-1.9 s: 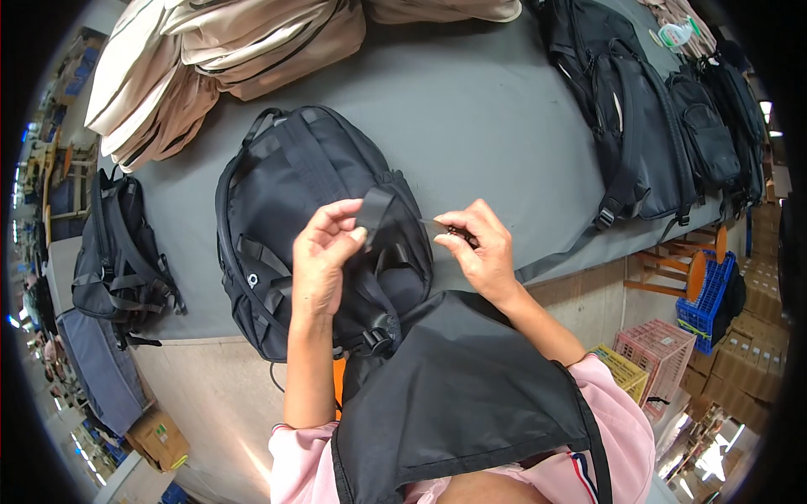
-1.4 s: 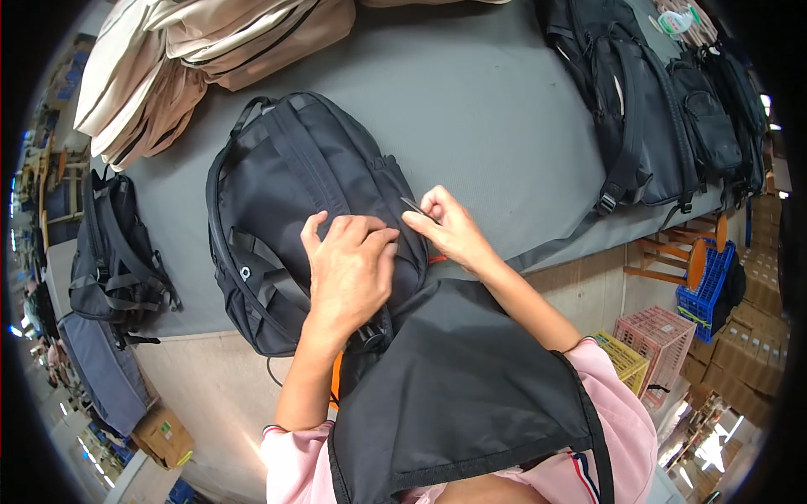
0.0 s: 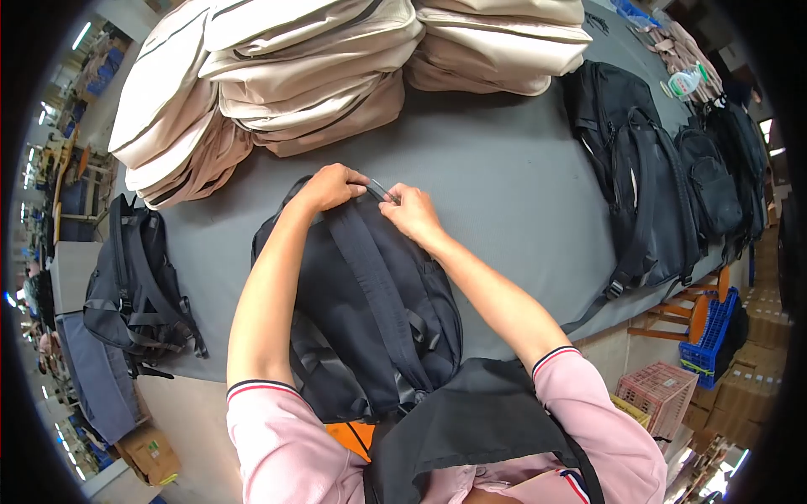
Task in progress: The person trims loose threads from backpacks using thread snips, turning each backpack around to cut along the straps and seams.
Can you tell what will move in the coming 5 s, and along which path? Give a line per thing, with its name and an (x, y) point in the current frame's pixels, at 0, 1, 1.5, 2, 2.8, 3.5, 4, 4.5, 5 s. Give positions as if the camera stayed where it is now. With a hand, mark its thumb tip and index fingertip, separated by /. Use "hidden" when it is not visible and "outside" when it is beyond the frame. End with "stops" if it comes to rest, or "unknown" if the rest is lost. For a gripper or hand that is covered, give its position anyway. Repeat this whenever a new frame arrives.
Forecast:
black backpack: (359, 296) (364, 356) (373, 358) (373, 357) (373, 356) (369, 356) (363, 308) (359, 301) (415, 266)
thread snips with orange cord: (383, 194) (413, 320) (409, 350) (405, 348) (405, 344) (482, 324) (527, 297) (594, 303) (661, 307)
left hand: (360, 190)/(364, 179) (343, 322)/(356, 327) (356, 333)/(369, 335) (361, 333)/(372, 340) (361, 328)/(372, 334) (361, 320)/(358, 312) (229, 333)/(219, 320) (302, 387)/(282, 353) (282, 365)/(266, 321)
right hand: (381, 206)/(389, 202) (415, 332)/(411, 308) (414, 355)/(412, 341) (416, 352)/(411, 342) (420, 348)/(414, 337) (448, 328)/(456, 298) (512, 285)/(502, 278) (461, 323)/(466, 272) (665, 288)/(643, 265)

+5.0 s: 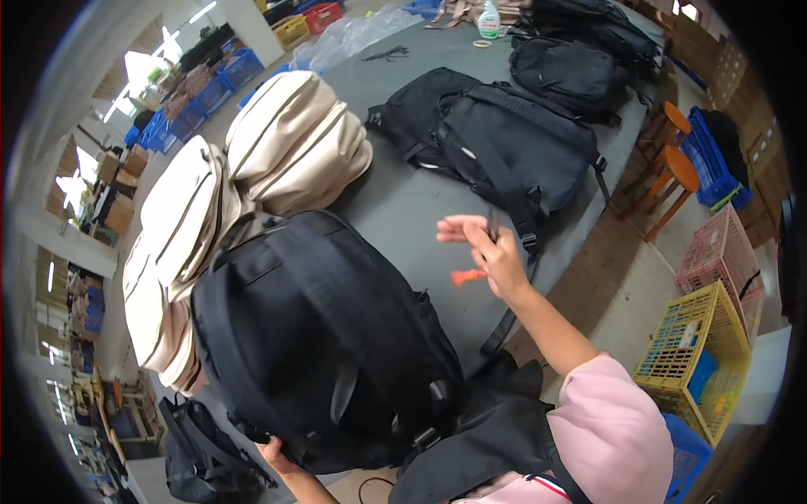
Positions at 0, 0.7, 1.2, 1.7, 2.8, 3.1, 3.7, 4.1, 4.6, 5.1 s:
black backpack: (322, 343) (346, 346) (411, 218) (456, 16) (461, 109) stops
black backpack: (204, 454) (204, 454) (204, 454) (204, 454) (180, 476) (184, 469) (228, 466) (294, 407) (286, 412) (262, 415)
thread snips with orange cord: (492, 232) (363, 245) (460, 56) (575, 10) (415, 266) (345, 347) (283, 382) (303, 301) (320, 300) (285, 295)
left hand: (275, 434)/(260, 414) (310, 410)/(296, 390) (293, 394)/(281, 372) (299, 378)/(291, 362) (205, 475)/(189, 483) (202, 483)/(215, 492) (312, 500)/(313, 489) (373, 480)/(381, 468) (300, 351)/(294, 337) (332, 412)/(325, 418)
right hand: (463, 221)/(445, 223) (355, 293)/(337, 262) (408, 95)/(406, 86) outside (397, 260)/(396, 264) (331, 343)/(335, 347) (274, 391)/(281, 394) (300, 319)/(304, 300) (312, 314)/(312, 309) (285, 309)/(286, 295)

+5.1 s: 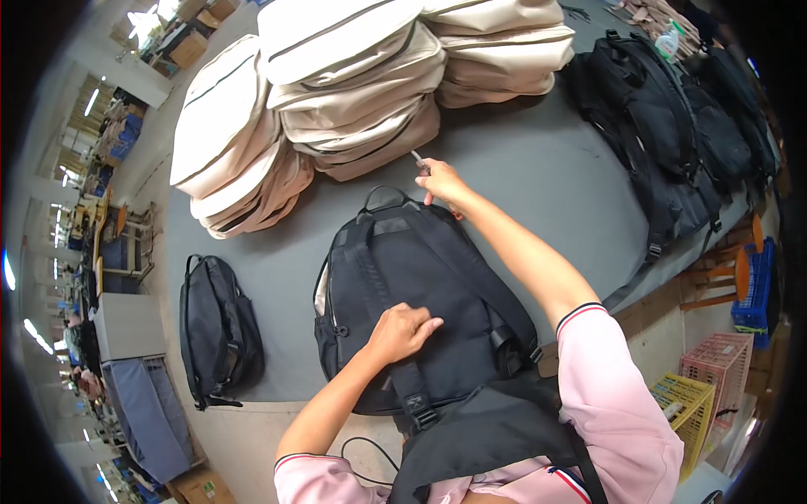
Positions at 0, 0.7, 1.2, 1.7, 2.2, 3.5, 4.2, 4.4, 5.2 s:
black backpack: (416, 309) (414, 301) (403, 309) (399, 310) (395, 309) (402, 302) (400, 305) (400, 306) (403, 297)
thread snips with orange cord: (422, 165) (432, 181) (394, 209) (388, 211) (384, 213) (401, 184) (399, 205) (399, 210) (433, 187)
left hand: (440, 323)/(424, 326) (378, 216)/(386, 203) (375, 215)/(368, 190) (375, 216)/(364, 192) (375, 216)/(363, 194) (386, 217)/(388, 216) stops
right hand: (418, 180)/(419, 165) (424, 194)/(419, 190) (401, 216)/(400, 203) (400, 215)/(397, 209) (396, 214)/(390, 207) (391, 201)/(392, 191) (398, 210)/(400, 199) (403, 215)/(399, 202) (424, 195)/(429, 185)

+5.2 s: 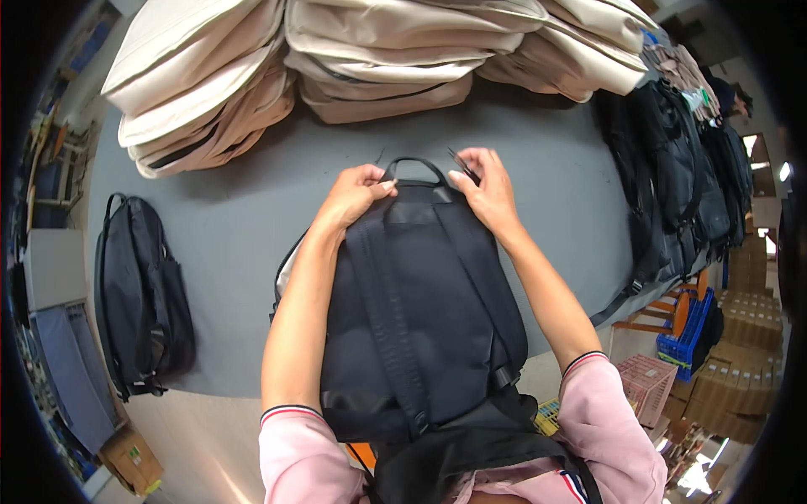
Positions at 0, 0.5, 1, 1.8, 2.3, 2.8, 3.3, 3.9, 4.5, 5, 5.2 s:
thread snips with orange cord: (465, 168) (465, 205) (444, 181) (447, 182) (450, 181) (446, 173) (437, 172) (435, 173) (438, 173) (436, 179) (441, 169)
left hand: (394, 185)/(393, 180) (431, 160)/(430, 165) (427, 156)/(433, 158) (423, 155)/(427, 155) (422, 156)/(424, 156) (424, 160)/(422, 165) (421, 158)/(417, 162) (422, 157)/(415, 159) (415, 153)/(417, 156) stops
right hand: (451, 174)/(459, 162) (452, 211)/(458, 197) (448, 190)/(446, 176) (447, 189)/(445, 176) (442, 190)/(444, 177) (428, 186)/(430, 183) (446, 181)/(445, 166) (447, 179)/(443, 168) (443, 179)/(440, 165) (444, 179)/(439, 169) (446, 173)/(441, 162)

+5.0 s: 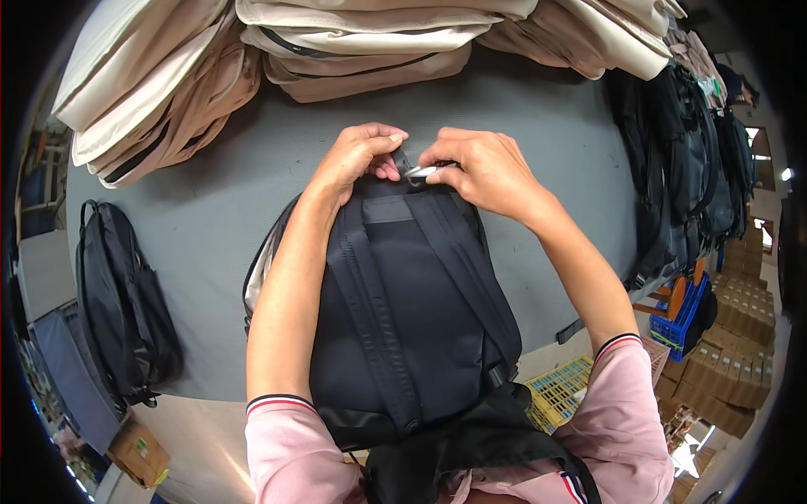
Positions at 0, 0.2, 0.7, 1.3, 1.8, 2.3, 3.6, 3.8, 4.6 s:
black backpack: (403, 309) (404, 309) (406, 307) (408, 306) (405, 305) (407, 304) (399, 310) (406, 318) (373, 319)
thread snips with orange cord: (426, 170) (432, 158) (425, 157) (427, 145) (437, 160) (422, 161) (462, 235) (484, 231) (473, 250)
left hand: (400, 135)/(407, 138) (400, 136)/(405, 140) (400, 135)/(405, 139) (399, 134)/(404, 138) (403, 133)/(402, 134) (403, 132)/(400, 133) (339, 226)/(309, 223) (343, 250)/(318, 254) (331, 213)/(329, 219)
right hand: (436, 171)/(430, 158) (438, 163)/(433, 149) (431, 162)/(428, 150) (408, 162)/(409, 145) (437, 170)/(439, 152) (441, 165)/(433, 155) (449, 243)/(459, 230) (464, 244)/(468, 233) (449, 263)/(460, 257)

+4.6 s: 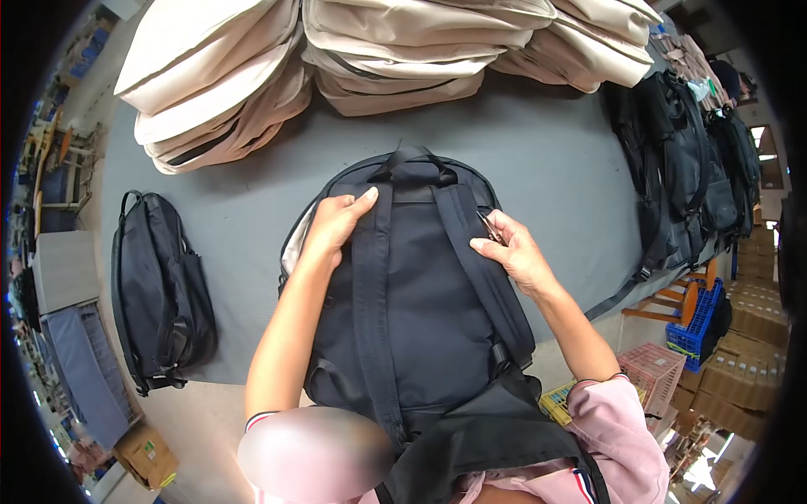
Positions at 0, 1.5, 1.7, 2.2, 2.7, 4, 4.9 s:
black backpack: (410, 290) (475, 275) (467, 276) (465, 274) (468, 260) (472, 247) (453, 258)
thread snips with orange cord: (492, 229) (515, 187) (515, 211) (512, 229) (538, 194) (523, 120) (552, 198)
left hand: (378, 201)/(373, 208) (468, 188)/(486, 149) (467, 199)/(485, 156) (465, 196)/(490, 154) (469, 182)/(469, 143) (439, 150)/(448, 123) (351, 144)/(353, 144)
right hand: (473, 240)/(482, 236) (501, 196)/(514, 193) (500, 219)/(511, 212) (500, 231)/(511, 223) (521, 205)/(519, 187) (503, 121)/(502, 118) (529, 210)/(520, 164)

